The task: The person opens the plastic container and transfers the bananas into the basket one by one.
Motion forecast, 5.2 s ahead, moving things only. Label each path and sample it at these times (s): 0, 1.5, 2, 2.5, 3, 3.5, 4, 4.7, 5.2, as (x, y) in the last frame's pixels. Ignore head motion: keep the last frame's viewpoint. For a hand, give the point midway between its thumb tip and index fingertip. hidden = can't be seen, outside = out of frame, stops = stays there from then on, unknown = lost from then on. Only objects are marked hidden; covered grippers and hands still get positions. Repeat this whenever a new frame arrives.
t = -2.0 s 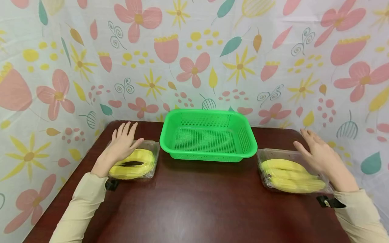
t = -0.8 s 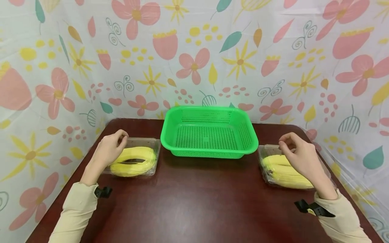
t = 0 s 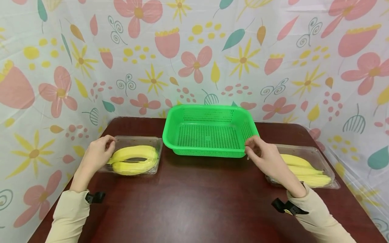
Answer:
left hand: (122, 142) (106, 153) (107, 159) (107, 162) (105, 163) (105, 168) stops
right hand: (252, 148) (211, 163) (197, 166) (184, 170) (172, 171) (165, 171) (161, 174) (162, 171) (161, 167)

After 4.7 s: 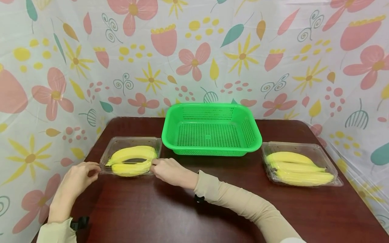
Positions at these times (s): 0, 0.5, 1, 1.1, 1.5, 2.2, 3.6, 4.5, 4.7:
clear plastic clamshell container: (131, 155) (131, 155) (130, 154) (130, 155) (129, 154) (129, 152) (131, 147) (132, 144) (132, 144)
left hand: (104, 173) (104, 173) (103, 171) (103, 170) (100, 163) (98, 146) (105, 123) (112, 113) (113, 113)
right hand: (162, 172) (161, 168) (159, 168) (159, 166) (158, 161) (157, 146) (157, 128) stops

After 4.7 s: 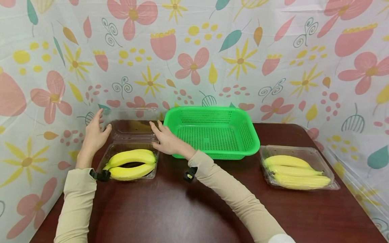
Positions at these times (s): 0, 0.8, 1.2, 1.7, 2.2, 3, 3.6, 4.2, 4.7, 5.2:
left hand: (112, 115) (121, 125) (124, 139) (128, 150) (130, 156) (131, 156) stops
right hand: (157, 132) (155, 144) (159, 147) (178, 142) (213, 129) (256, 126) (258, 130) stops

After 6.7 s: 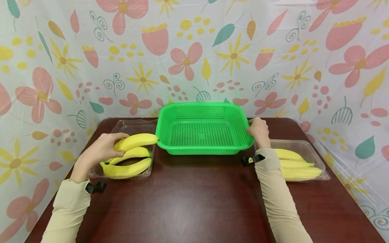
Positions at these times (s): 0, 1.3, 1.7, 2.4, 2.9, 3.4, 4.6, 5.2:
yellow banana: (136, 140) (152, 134) (156, 132) (163, 129) (169, 128) (174, 129) (183, 132) (189, 137)
left hand: (133, 146) (149, 138) (153, 135) (161, 132) (166, 131) (171, 130) (181, 132) (189, 136)

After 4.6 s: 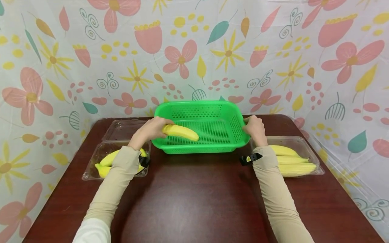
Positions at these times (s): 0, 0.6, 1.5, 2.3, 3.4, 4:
yellow banana: (179, 131) (185, 136) (183, 140) stops
left hand: (177, 131) (185, 135) (186, 140) (184, 138) (164, 135) (140, 148)

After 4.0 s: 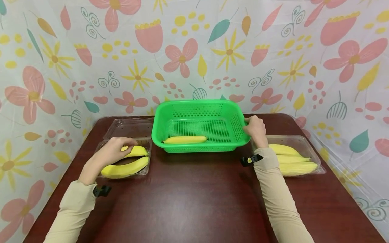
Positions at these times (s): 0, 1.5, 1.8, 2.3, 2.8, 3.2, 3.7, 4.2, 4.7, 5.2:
yellow banana: (125, 171) (125, 171) (125, 171) (125, 170) (125, 166) (125, 164) (125, 158) (127, 155) (128, 151) (130, 149)
left hand: (141, 147) (136, 166) (137, 169) (136, 170) (135, 167) (135, 166) (134, 159) (137, 157) (138, 152) (141, 151)

